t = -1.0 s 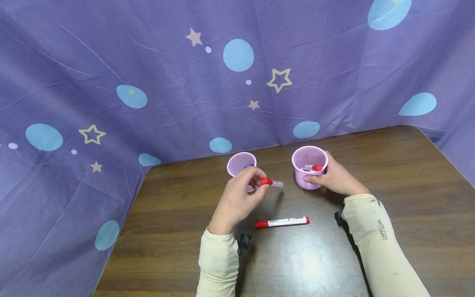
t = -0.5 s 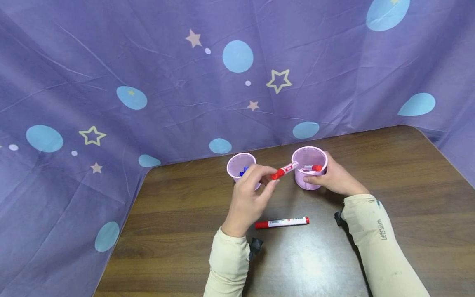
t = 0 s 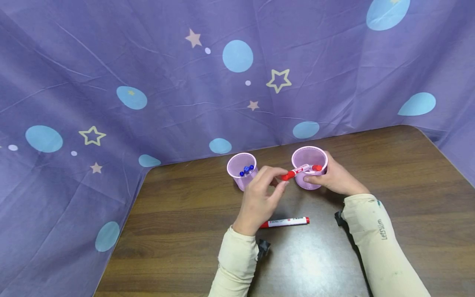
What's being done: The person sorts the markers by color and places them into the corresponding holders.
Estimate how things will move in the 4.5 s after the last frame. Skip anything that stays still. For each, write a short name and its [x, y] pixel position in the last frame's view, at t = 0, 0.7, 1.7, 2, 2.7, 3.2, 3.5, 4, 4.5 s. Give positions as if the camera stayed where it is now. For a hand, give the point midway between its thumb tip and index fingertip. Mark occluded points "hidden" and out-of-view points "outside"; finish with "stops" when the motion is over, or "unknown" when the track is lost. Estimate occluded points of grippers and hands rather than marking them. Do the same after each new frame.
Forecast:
red-capped marker with pinkish-white barrel: [296, 172] [311, 168] stops
red-capped white board marker: [283, 222] [283, 222] [283, 222] [283, 222] [283, 222] [283, 222] [284, 223] [290, 219] [289, 210]
left hand: [282, 178] [279, 176] [273, 177] [271, 180] [270, 203] [259, 230] [253, 232] [259, 223] [262, 209]

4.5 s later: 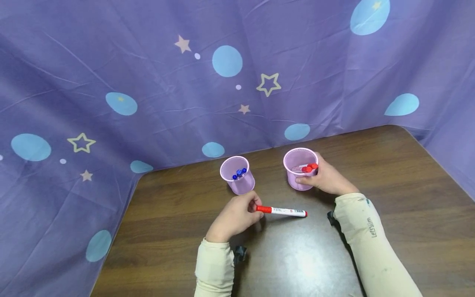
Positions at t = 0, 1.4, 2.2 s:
red-capped white board marker: [281, 211] [275, 176] [291, 174]
left hand: [255, 211] [262, 184] [281, 181]

